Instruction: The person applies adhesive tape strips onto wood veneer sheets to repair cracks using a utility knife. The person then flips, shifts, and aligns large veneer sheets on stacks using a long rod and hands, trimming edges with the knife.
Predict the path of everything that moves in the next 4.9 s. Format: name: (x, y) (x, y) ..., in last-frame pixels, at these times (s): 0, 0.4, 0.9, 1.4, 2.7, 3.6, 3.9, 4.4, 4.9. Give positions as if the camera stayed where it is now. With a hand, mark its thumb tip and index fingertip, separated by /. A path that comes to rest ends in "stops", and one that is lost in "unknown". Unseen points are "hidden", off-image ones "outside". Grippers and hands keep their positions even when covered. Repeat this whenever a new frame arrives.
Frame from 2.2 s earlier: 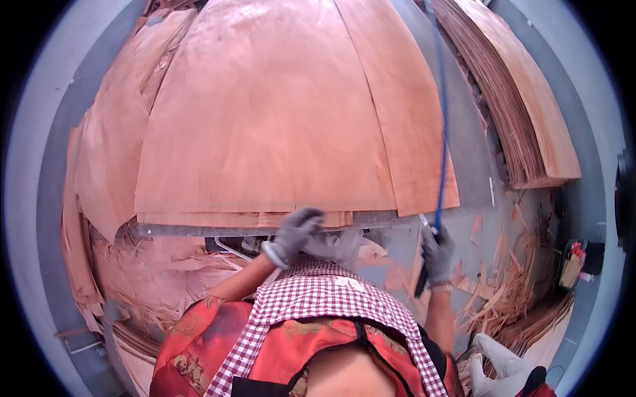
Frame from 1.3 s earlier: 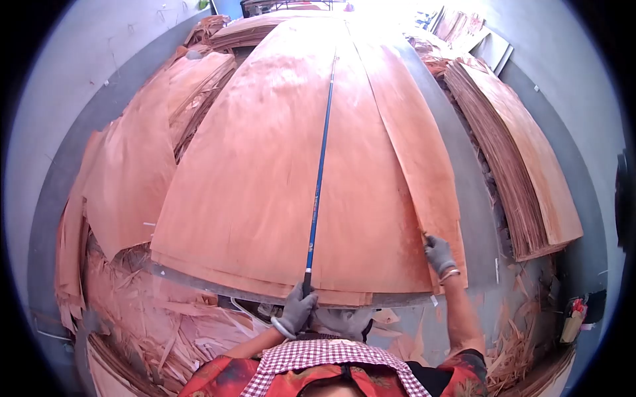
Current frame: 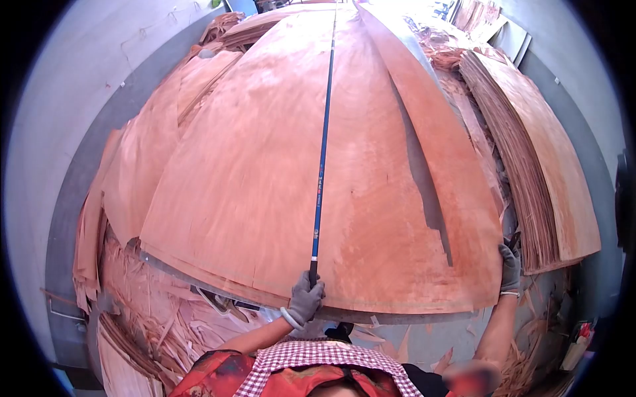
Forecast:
long blue rod: (324, 154) (327, 154) (331, 152) (328, 168) (295, 215) (347, 220) stops
utility knife: (514, 241) (510, 249) (498, 251) (543, 221) (404, 327) (459, 352) (517, 328) (527, 233) (430, 221)
large cracked veneer sheet: (323, 164) (326, 161) (330, 163) (350, 169) (374, 174) stops
white adhesive tape strip: (375, 321) (375, 321) (375, 321) (375, 321) (375, 321) (448, 352) (512, 324) (522, 235) (431, 232)
left hand: (322, 282)/(319, 279) (321, 278)/(318, 276) (324, 277)/(319, 275) (319, 277)/(315, 276) (284, 282)/(289, 269) (422, 308)/(422, 289) (436, 301)/(443, 282) (436, 246)/(426, 234) (433, 246)/(427, 231)
right hand: (502, 247)/(500, 239) (498, 254)/(496, 247) (490, 259)/(491, 254) (525, 235)/(521, 219) (393, 330)/(396, 323) (449, 356)/(448, 351) (512, 332)/(511, 327) (527, 236)/(524, 232) (435, 231)/(433, 230)

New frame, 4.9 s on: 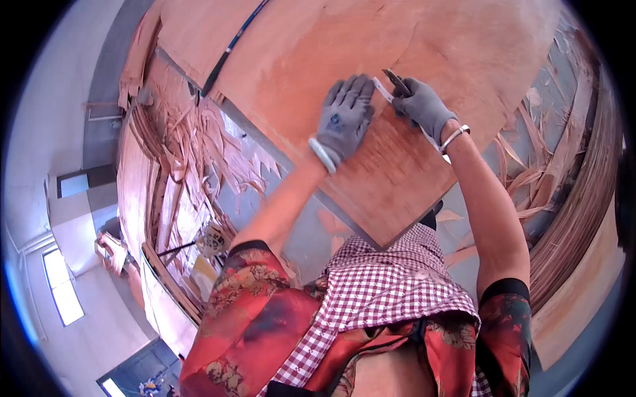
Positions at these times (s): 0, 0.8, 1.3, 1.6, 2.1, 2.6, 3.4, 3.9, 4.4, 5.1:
utility knife: (396, 82) (531, 158) outside outside (464, 11) outside outside hidden hidden hidden
white adhesive tape strip: (390, 97) (527, 161) outside (483, 11) (489, 22) outside outside hidden hidden hidden
left hand: (371, 112)/(370, 85) (396, 99)/(389, 72) (420, 68)/(402, 42) (441, 33)/(425, 15) (454, 27)/(445, 5) (445, 28)/(430, 9) outside outside unknown
right hand: (395, 100)/(397, 99) (527, 172)/(521, 159) (494, 4)/outside (464, 3)/(458, 2) (469, 20)/(470, 24) outside outside unknown

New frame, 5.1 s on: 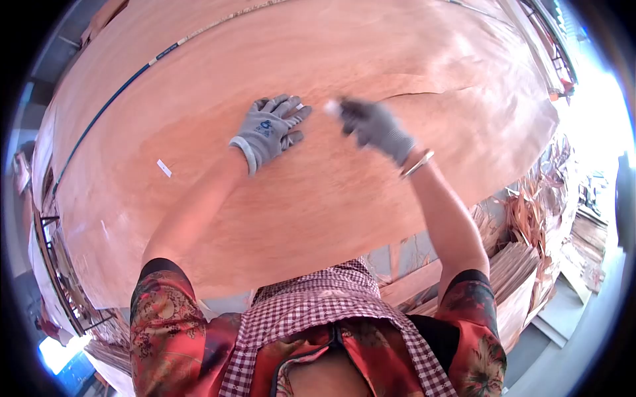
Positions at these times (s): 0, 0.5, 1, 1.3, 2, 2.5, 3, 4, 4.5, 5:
utility knife: (350, 107) (416, 75) (420, 86) (421, 100) (470, 77) (483, 88) (505, 97) (186, 335) (101, 234) (111, 232)
white adhesive tape strip: (333, 108) (419, 79) (426, 87) (441, 86) (458, 84) (458, 84) (458, 84) (458, 84) hidden hidden
left hand: (299, 132)/(305, 109) (397, 91)/(401, 74) (409, 107)/(415, 89) (411, 110)/(419, 96) (463, 110)/(466, 90) (470, 125)/(474, 109) (425, 285)/(425, 275) (232, 385)/(220, 381) (228, 366)/(232, 367) (101, 315)/(103, 312)
right hand: (337, 115)/(340, 117) (411, 86)/(408, 83) (417, 97)/(421, 106) (427, 108)/(423, 108) (464, 84)/(466, 86) (474, 95)/(476, 97) (496, 102)/(490, 97) (187, 345)/(194, 340) (106, 244)/(112, 239) (111, 238)/(118, 235)

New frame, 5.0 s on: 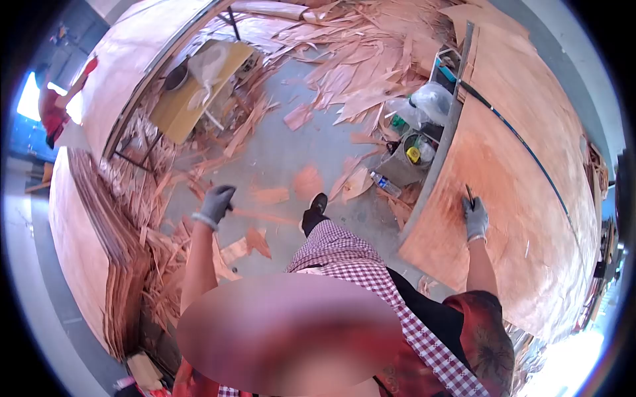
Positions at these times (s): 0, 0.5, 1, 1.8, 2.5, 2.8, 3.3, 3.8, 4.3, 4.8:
long blue rod: (522, 142) (522, 142) (522, 142) (524, 183) (533, 182) (515, 189) (513, 176) (524, 192) (510, 145) (457, 58)
utility knife: (470, 197) (486, 187) (481, 86) (477, 93) (479, 90) (479, 102) (472, 84) (462, 103) (423, 68) (421, 68)
large cracked veneer sheet: (517, 179) (517, 179) (517, 179) (517, 179) (517, 179) (517, 179) (520, 123) (550, 99) (544, 101) (540, 127)
left hand: (232, 196)/(236, 193) (243, 175)/(245, 174) (281, 78)/(281, 82) unknown
right hand: (464, 200)/(472, 208) (471, 187)/(475, 197) (470, 84)/(468, 88) (470, 86)/(468, 95) (474, 80)/(471, 93) (474, 94)/(475, 105) (468, 77)/(461, 78) (458, 95)/(452, 98) (426, 66)/(423, 68) (411, 51)/(413, 56)

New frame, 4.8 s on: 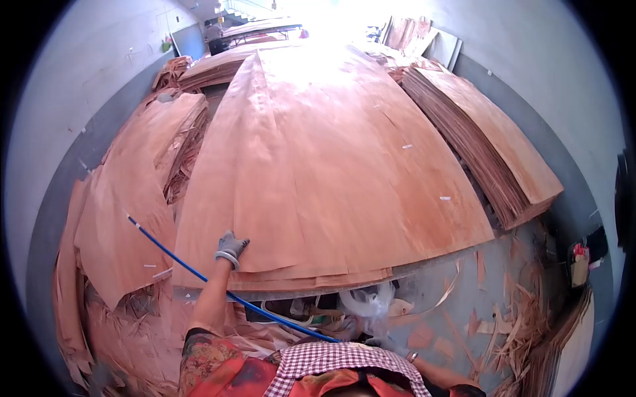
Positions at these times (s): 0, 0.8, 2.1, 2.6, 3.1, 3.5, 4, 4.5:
long blue rod: (234, 296) (461, 289) (564, 194) (571, 177) (569, 164) (567, 167) (560, 173) (562, 184)
utility knife: (433, 319) (465, 313) (558, 219) (568, 197) (571, 178) (569, 176) (560, 180) (554, 174)
large cracked veneer sheet: (343, 169) (398, 177) (539, 149) (548, 137) (540, 131) (542, 142) (532, 151) (529, 148)
left hand: (246, 237)/(235, 233) (313, 296)/(308, 285) (550, 175)/(545, 175) (559, 165)/(554, 165) (559, 158)/(555, 158) (552, 179)/(550, 180) (530, 196)/(530, 196) (531, 195)/(529, 196)
right hand: (364, 351)/(360, 346) (454, 317)/(454, 318) (557, 218)/(555, 222) (567, 197)/(566, 200) (569, 180)/(569, 180) (567, 176)/(567, 180) (559, 180)/(559, 183) (554, 173)/(553, 174)

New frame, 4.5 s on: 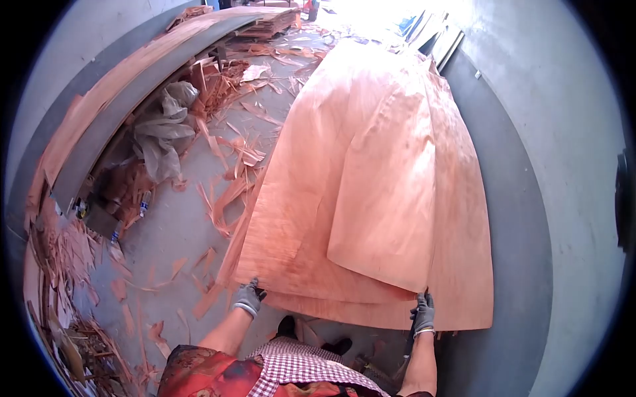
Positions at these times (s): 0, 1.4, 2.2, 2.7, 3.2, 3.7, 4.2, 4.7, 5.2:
long blue rod: (409, 342) (393, 339) (404, 355) (396, 334) (398, 329) (377, 315) (443, 338) (462, 337) (462, 286)
utility knife: (426, 296) (415, 311) (425, 314) (413, 313) (406, 325) (379, 320) (445, 354) (466, 350) (463, 351)
large cracked veneer sheet: (353, 184) (349, 194) (332, 227) (339, 252) (349, 256) (383, 234) (412, 253) (423, 253) (409, 242)
left hand: (254, 279)/(252, 276) (235, 276)/(235, 276) (234, 281)/(233, 286) (226, 275)/(228, 278) (242, 283)/(238, 285) (315, 305)/(319, 290) (313, 308)/(316, 290) (317, 307)/(319, 290) (325, 304)/(324, 292)
right hand: (421, 294)/(426, 292) (407, 308)/(406, 313) (416, 311)/(416, 313) (406, 312)/(405, 316) (391, 326)/(393, 327) (372, 318)/(371, 316) (439, 350)/(441, 350) (467, 344)/(462, 351) (462, 347)/(457, 352)

